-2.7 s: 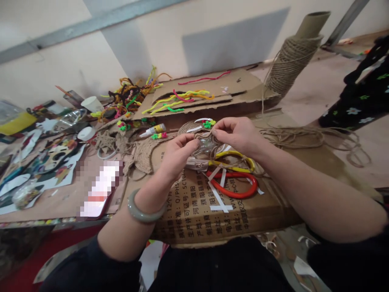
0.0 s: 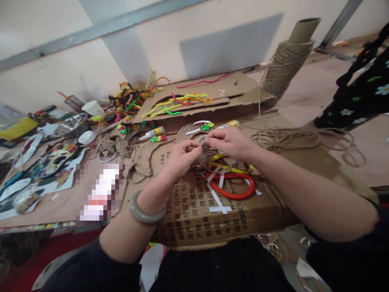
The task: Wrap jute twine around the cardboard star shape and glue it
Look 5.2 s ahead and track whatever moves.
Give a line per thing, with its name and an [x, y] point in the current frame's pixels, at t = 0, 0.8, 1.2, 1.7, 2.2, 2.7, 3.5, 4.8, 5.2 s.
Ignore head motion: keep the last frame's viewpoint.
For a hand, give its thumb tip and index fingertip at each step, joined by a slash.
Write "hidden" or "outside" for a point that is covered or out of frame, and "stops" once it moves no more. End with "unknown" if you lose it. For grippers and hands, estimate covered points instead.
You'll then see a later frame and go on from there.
loose jute twine strand: [272, 140] [272, 139] [272, 140] [265, 141] [261, 144] stops
left hand: [206, 149]/[203, 151] [205, 149]/[202, 151] [205, 147]/[201, 150] [205, 149]/[202, 150] [206, 149]/[202, 150] [204, 150]/[202, 151] [201, 145]/[198, 147] [200, 143]/[197, 144] [201, 138]/[199, 145]

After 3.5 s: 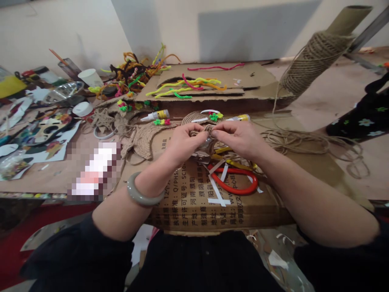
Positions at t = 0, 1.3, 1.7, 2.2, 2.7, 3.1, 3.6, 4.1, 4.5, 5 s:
twine-wrapped star shape: [207, 142] [206, 140] [205, 141] [204, 145] [205, 145] [205, 142] [210, 136] [212, 133] stops
left hand: [209, 134]/[205, 136] [209, 132]/[204, 133] [211, 126]/[207, 133] [208, 130]/[203, 135] [212, 134]/[205, 139] [211, 122]/[205, 137] [209, 128]/[204, 134] [207, 122]/[202, 132] [207, 123]/[202, 131] [211, 130]/[207, 135]
right hand: [212, 132]/[208, 137] [213, 136]/[206, 136] [214, 136]/[207, 138] [212, 139]/[207, 141] [214, 139]/[208, 141] [215, 137]/[209, 139] [217, 133]/[214, 135] [222, 128]/[217, 130] stops

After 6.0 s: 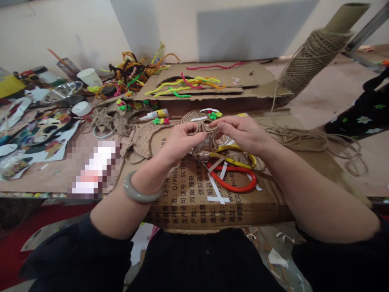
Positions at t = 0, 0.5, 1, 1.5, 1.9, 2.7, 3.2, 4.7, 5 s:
twine-wrapped star shape: [207, 139] [208, 140] [207, 142] [200, 136] [200, 136] [199, 132] stops
large white glue bottle with yellow label: [241, 115] [241, 115] [241, 115] [241, 115] [233, 120] [253, 95] [241, 104] [243, 104] [237, 110]
left hand: [210, 135]/[206, 136] [211, 136]/[208, 136] [212, 136]/[207, 139] [207, 131]/[204, 135] [208, 129]/[204, 132] [205, 120]/[200, 125] [206, 121]/[200, 128] [204, 130]/[203, 128] [203, 132]/[203, 130]
right hand: [214, 126]/[208, 133] [214, 134]/[214, 137] [215, 134]/[210, 139] [230, 108]/[226, 117] [237, 123]/[234, 111] [252, 104]/[262, 86] [240, 110]/[250, 96] [247, 108]/[254, 94] [237, 116]/[246, 101]

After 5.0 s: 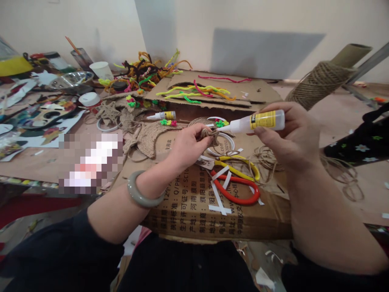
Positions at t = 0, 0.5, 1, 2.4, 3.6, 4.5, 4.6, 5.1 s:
large white glue bottle with yellow label: [257, 123] [252, 126] [257, 124] [264, 123] [266, 123] [269, 121] [268, 121] [262, 123]
left hand: [211, 139]/[212, 137] [208, 140]/[213, 134] [220, 138]/[217, 139] [221, 140]/[219, 141] [220, 141]/[219, 141] [219, 141]/[218, 141] [220, 141]/[218, 141] [216, 142]/[218, 140]
right hand: [250, 129]/[260, 115] [243, 138]/[253, 116] [240, 137]/[249, 119] [245, 134]/[257, 121] [249, 130]/[259, 122] [254, 126]/[265, 120] [254, 127]/[265, 121] [248, 131]/[259, 123]

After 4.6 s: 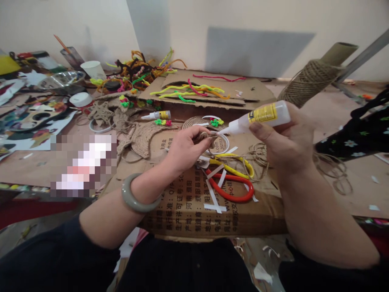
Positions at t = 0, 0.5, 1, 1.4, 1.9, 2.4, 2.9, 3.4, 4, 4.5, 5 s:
twine-wrapped star shape: [204, 138] [203, 139] [202, 137] [199, 137] [201, 137] [200, 137] [200, 138] [200, 138] [199, 138] [207, 145] [209, 146]
large white glue bottle with yellow label: [258, 118] [251, 122] [263, 113] [264, 110] [293, 85] [282, 91] [273, 99] [243, 120] stops
loose jute twine strand: [259, 157] [259, 157] [259, 157] [259, 157] [259, 157] [259, 157] [259, 157] [259, 157] [259, 157] [224, 139] [223, 138]
left hand: [214, 139]/[212, 140] [210, 141]/[212, 139] [210, 139]/[209, 140] [208, 136]/[206, 137] [207, 133]/[205, 132] [206, 133]/[204, 133] [207, 132]/[203, 131] [206, 132]/[202, 132] [206, 133]/[203, 133] [215, 138]/[211, 137] [216, 141]/[213, 141]
right hand: [245, 125]/[256, 119] [239, 129]/[250, 121] [253, 119]/[261, 108] [254, 117]/[270, 105] [277, 99]/[288, 94] [273, 98]/[278, 97] [257, 108]/[267, 101] [237, 129]/[239, 122] [247, 127]/[248, 120] [220, 133]/[216, 134] [219, 135]/[217, 140]

